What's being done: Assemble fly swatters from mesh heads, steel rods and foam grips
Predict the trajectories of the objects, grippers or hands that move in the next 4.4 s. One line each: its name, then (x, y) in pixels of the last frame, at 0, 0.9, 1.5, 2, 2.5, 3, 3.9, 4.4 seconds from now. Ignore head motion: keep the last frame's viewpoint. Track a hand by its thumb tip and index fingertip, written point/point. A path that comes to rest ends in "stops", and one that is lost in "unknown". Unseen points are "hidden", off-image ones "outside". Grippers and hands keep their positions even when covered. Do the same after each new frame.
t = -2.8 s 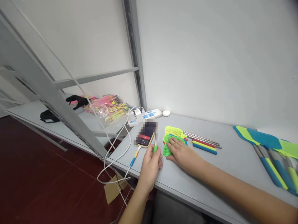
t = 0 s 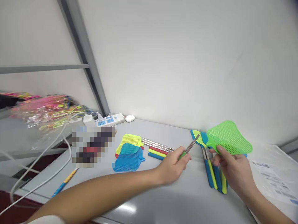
green mesh swatter head: hidden (226, 151) (222, 152) (222, 153) (224, 158) (227, 159) (232, 155) (250, 171)
steel rod with green grip: (187, 151) (187, 169) (186, 171) (186, 170) (191, 177) (189, 175) (189, 175) (195, 184)
left hand: (191, 153)/(190, 159) (189, 174)/(189, 179) (188, 174)/(190, 180) (187, 174)/(184, 180) (193, 179)/(191, 193) (188, 174)/(184, 187) (187, 174)/(186, 190) (195, 180)/(186, 197)

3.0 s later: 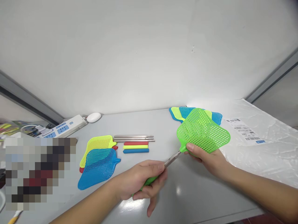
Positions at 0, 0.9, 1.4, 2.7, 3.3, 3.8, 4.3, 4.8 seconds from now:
green mesh swatter head: (202, 131) (205, 126) (224, 138) (229, 116) (245, 117) (245, 124) (270, 141) (242, 121)
steel rod with green grip: (165, 166) (164, 166) (172, 172) (160, 162) (154, 152) (144, 135) (146, 139) (140, 135)
left hand: (163, 164)/(160, 183) (163, 165)/(162, 186) (171, 170)/(164, 193) (159, 163)/(150, 180) (148, 157)/(141, 164) (132, 139)/(125, 143) (128, 139)/(129, 140) (127, 137)/(126, 137)
right hand: (188, 145)/(187, 153) (189, 145)/(189, 155) (189, 151)/(191, 165) (200, 126)/(209, 139) (197, 130)/(200, 150) (207, 121)/(195, 134) (230, 140)/(202, 132) (215, 124)/(205, 132)

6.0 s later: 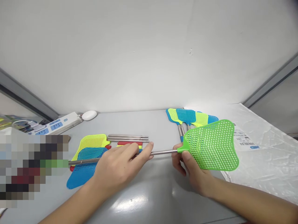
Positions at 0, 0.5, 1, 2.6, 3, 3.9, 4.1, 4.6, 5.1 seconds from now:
green mesh swatter head: (211, 146) (225, 121) (268, 147) hidden hidden hidden hidden hidden hidden
steel rod with green grip: (112, 158) (124, 140) (140, 158) (186, 128) (188, 127) (190, 135) (189, 133) (193, 139) (209, 145)
left hand: (145, 155)/(150, 146) (130, 143)/(130, 140) (147, 158)/(146, 152) (121, 137)/(113, 138) (124, 138)/(118, 139) (112, 134)/(112, 138) (96, 131)/(107, 134) (101, 145)/(117, 139) (138, 155)/(137, 149)
right hand: (182, 151)/(172, 161) (203, 125)/(199, 144) (190, 143)/(188, 162) unknown

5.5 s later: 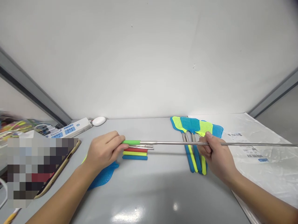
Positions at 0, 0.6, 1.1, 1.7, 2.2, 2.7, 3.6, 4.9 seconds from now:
green mesh swatter head: hidden outside outside outside outside (290, 148) (252, 132) (218, 128)
steel rod with green grip: (207, 144) (202, 140) (203, 143) (206, 145) (223, 164) (202, 153) (172, 138) (155, 138)
left hand: (127, 144)/(127, 144) (115, 138)/(114, 149) (120, 142)/(114, 156) (130, 145)/(122, 160) (155, 165)/(147, 175) (145, 156)/(140, 160) (121, 138)/(115, 150) (127, 139)/(117, 153)
right hand: (206, 134)/(210, 154) (217, 127)/(217, 147) (217, 128)/(218, 149) (213, 132)/(213, 153) (196, 152)/(203, 172) (204, 142)/(207, 162) (224, 124)/(213, 134) (222, 129)/(210, 130)

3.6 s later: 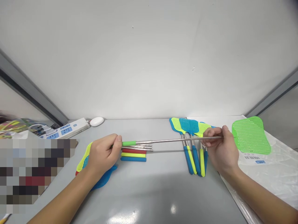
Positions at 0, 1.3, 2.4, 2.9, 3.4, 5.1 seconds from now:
green mesh swatter head: (250, 136) (218, 131) (203, 138) (184, 109) (208, 125) (197, 127)
steel rod with green grip: (171, 140) (154, 140) (159, 153) (170, 136) (200, 142) (202, 154)
left hand: (119, 139)/(113, 152) (126, 141)/(115, 155) (147, 159)/(149, 156) (169, 144)/(163, 156) (204, 146)/(199, 154) (189, 172)/(186, 174)
right hand: (223, 126)/(212, 137) (221, 132)/(209, 132) (197, 144)/(199, 150) (221, 125)/(218, 120) (222, 114)/(218, 117) (204, 124)/(202, 126)

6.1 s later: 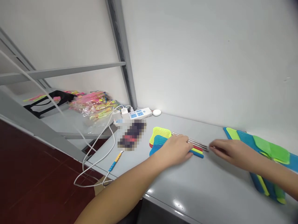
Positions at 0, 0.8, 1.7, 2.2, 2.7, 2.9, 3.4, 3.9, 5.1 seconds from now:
bare steel rod: (191, 140) (190, 135) (235, 172) (236, 177) (237, 176) (237, 175) (237, 177) (235, 170) (246, 179)
blue foam grip: (195, 154) (195, 154) (195, 154) (195, 154) (195, 154) (195, 154) (196, 161) (208, 159) (243, 173)
left hand: (192, 153)/(187, 152) (195, 158)/(191, 155) (201, 160)/(198, 159) (198, 156)/(197, 152) (200, 157)/(196, 157) (199, 156)/(200, 152) (203, 166)/(202, 161) (215, 163)/(210, 161) (239, 164)/(244, 173)

